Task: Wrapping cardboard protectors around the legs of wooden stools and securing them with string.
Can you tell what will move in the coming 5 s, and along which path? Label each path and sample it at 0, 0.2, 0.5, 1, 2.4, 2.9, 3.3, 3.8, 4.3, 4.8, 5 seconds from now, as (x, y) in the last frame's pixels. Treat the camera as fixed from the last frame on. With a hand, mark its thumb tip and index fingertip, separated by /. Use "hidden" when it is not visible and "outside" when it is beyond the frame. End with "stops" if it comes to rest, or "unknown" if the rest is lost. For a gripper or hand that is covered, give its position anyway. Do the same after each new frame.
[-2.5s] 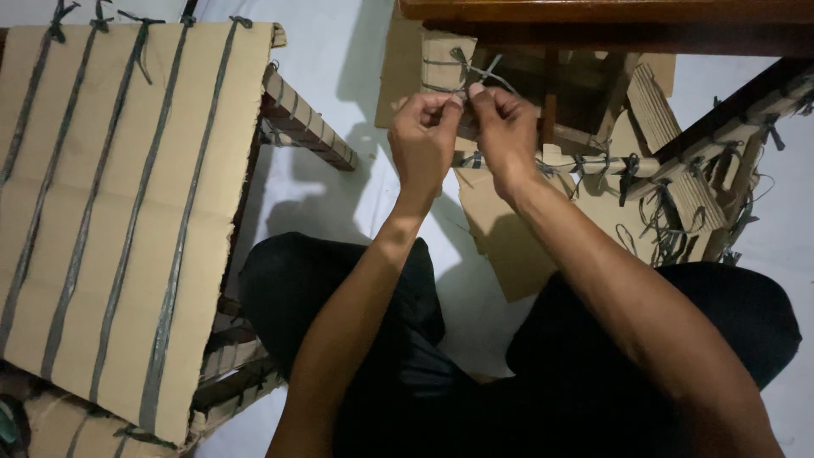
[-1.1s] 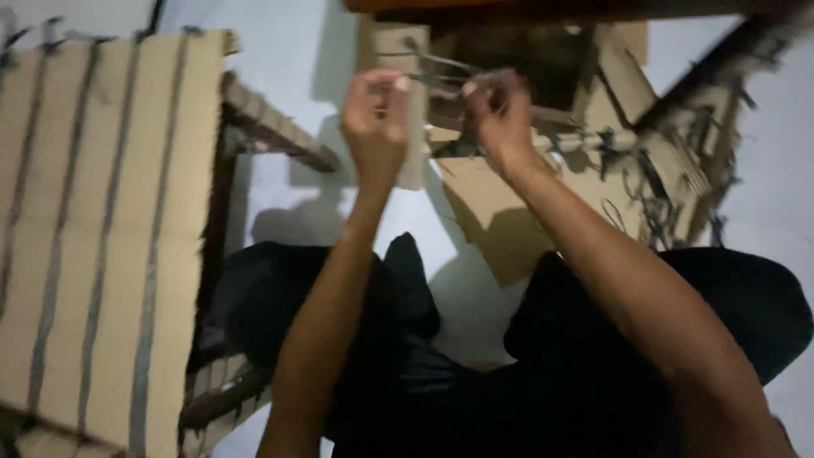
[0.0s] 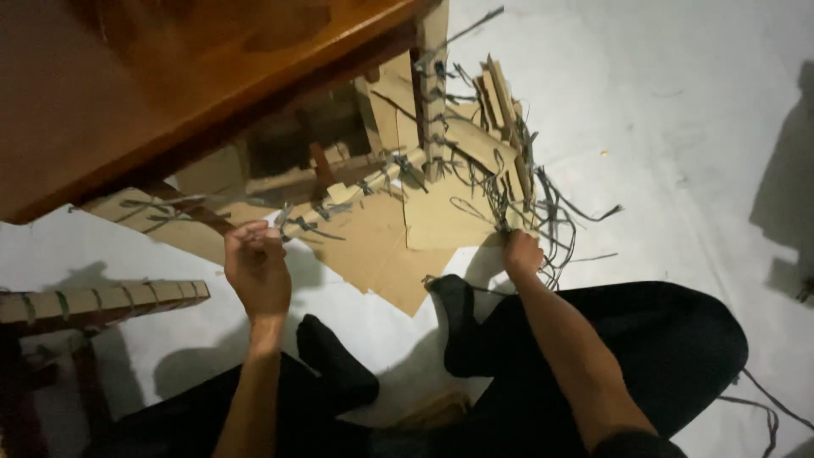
short grey string: (504, 224) (502, 225) (497, 229) (355, 248) (259, 166) (254, 170) (275, 215) (210, 235) (198, 234) stops
left hand: (272, 230)/(263, 228) (273, 233)/(265, 228) (275, 234)/(268, 227) (343, 242)/(353, 235) (203, 183)/(225, 180) (200, 185)/(214, 174) (157, 194)/(171, 183) (195, 243)/(197, 231) (224, 262)/(216, 251) (166, 242)/(169, 232) (190, 238)/(182, 235)
right hand: (510, 238)/(518, 237) (501, 235)/(511, 239) (486, 242)/(494, 238) (377, 254)/(367, 257) (247, 166)/(246, 165) (248, 172)/(240, 166) (280, 213)/(287, 212) (236, 241)/(238, 231) (217, 228)/(208, 220) (220, 233)/(213, 233) (228, 232)/(215, 230)

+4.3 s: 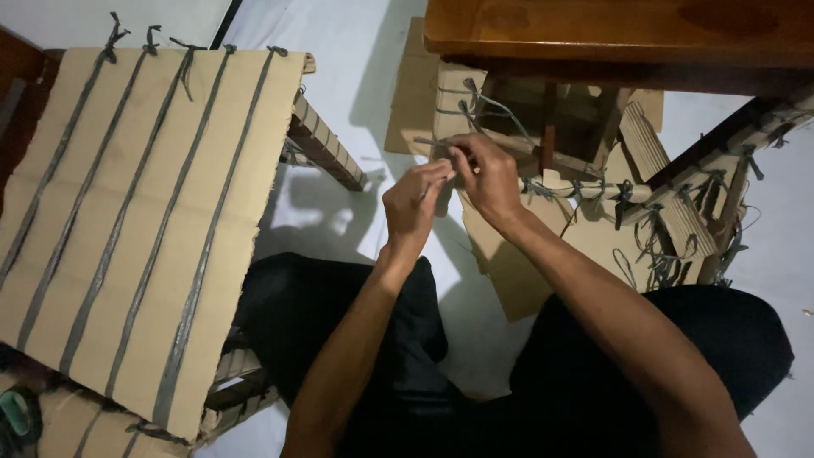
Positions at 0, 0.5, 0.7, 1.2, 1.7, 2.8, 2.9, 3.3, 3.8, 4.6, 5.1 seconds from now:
short grey string: (439, 146) (445, 149) (446, 147) (463, 146) (466, 134) (466, 131) (465, 132) stops
left hand: (440, 179)/(445, 167) (435, 138)/(443, 131) (441, 146)/(440, 140) (457, 140)/(451, 153) (437, 133)/(437, 133) (421, 126)/(421, 130) (429, 132)/(427, 134) (450, 135)/(451, 139) (455, 138)/(462, 142) (457, 139)/(448, 134) (459, 141)/(457, 136)
right hand: (453, 150)/(453, 140) (453, 156)/(445, 152) (458, 158)/(451, 151) (469, 160)/(469, 157) (493, 135)/(495, 140) (484, 139)/(488, 144) (482, 140)/(488, 144) (478, 137)/(477, 144) (466, 151)/(460, 157) (472, 137)/(463, 143) (478, 133)/(471, 144)

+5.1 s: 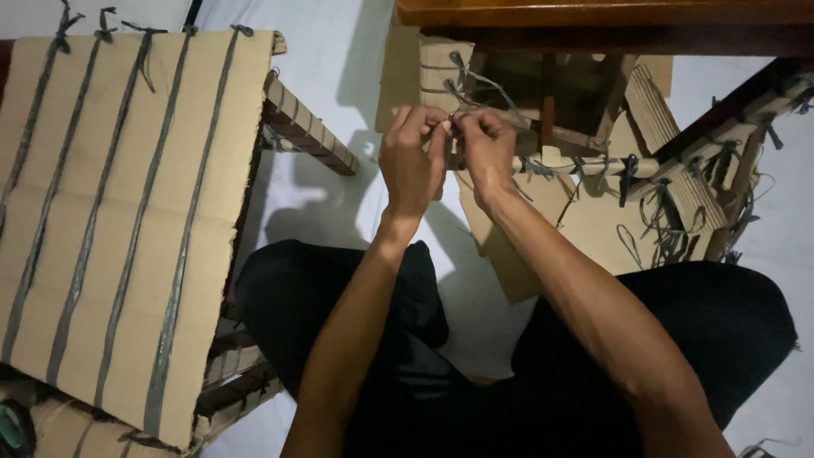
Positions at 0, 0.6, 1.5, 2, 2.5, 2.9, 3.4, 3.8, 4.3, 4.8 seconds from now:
long grey string: hidden hidden (619, 283) (532, 249) (550, 289) (537, 278) (538, 270) (462, 224) stops
short grey string: hidden hidden hidden hidden hidden (644, 318) (651, 298) (522, 245) (478, 178) (475, 118)
left hand: (444, 124)/(442, 119) (425, 132)/(426, 127) (489, 188)/(487, 179) (446, 207)/(448, 206) (500, 238)/(505, 235) (498, 258)/(499, 259) (509, 266)/(510, 263) (524, 243)/(521, 238) (421, 163)/(422, 172) (412, 110)/(415, 92)
right hand: (467, 113)/(459, 126) (491, 172)/(488, 178) (597, 276)/(600, 280) (472, 275)/(475, 270) (512, 275)/(512, 267) (646, 330)/(657, 331) (641, 301)/(643, 302) (521, 255)/(523, 247) (532, 191)/(525, 204) (473, 113)/(476, 107)

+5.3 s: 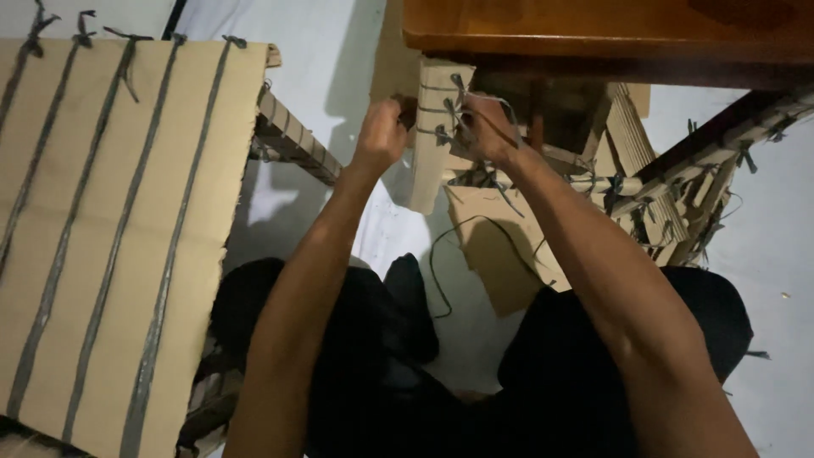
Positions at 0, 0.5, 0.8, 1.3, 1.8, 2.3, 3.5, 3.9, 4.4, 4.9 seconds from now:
short grey string: (459, 125) (402, 133) (422, 172) (423, 168) (430, 164) (449, 159) (450, 156) (448, 155) (446, 162) (443, 164)
left hand: (397, 123)/(399, 108) (385, 145)/(392, 146) (400, 178)/(404, 181) (431, 189)/(428, 191) (424, 162)/(424, 157) (442, 149)/(440, 160) (431, 152)/(424, 154) (439, 151)/(441, 158) (437, 156)/(443, 160) (435, 157)/(433, 173)
right hand: (459, 130)/(458, 113) (462, 183)/(460, 180) (440, 187)/(443, 178) (436, 176)/(428, 161) (445, 177)/(433, 165) (460, 175)/(455, 167) (464, 151)/(462, 163) (457, 158)/(451, 166) (443, 172)/(434, 178) (442, 172)/(434, 177)

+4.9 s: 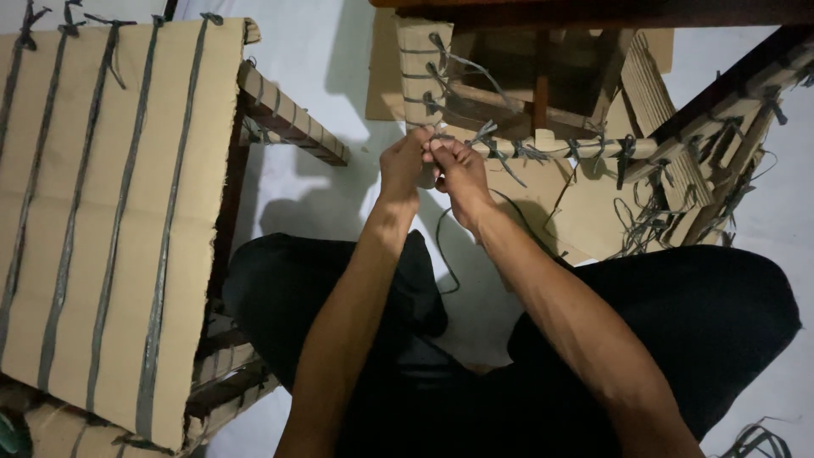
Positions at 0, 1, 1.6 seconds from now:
short grey string: (436, 135) (435, 126) (432, 116)
left hand: (428, 129)/(427, 145) (416, 129)/(413, 130) (416, 124)/(411, 126)
right hand: (435, 142)/(428, 148) (458, 128)/(450, 137) (446, 116)/(449, 120)

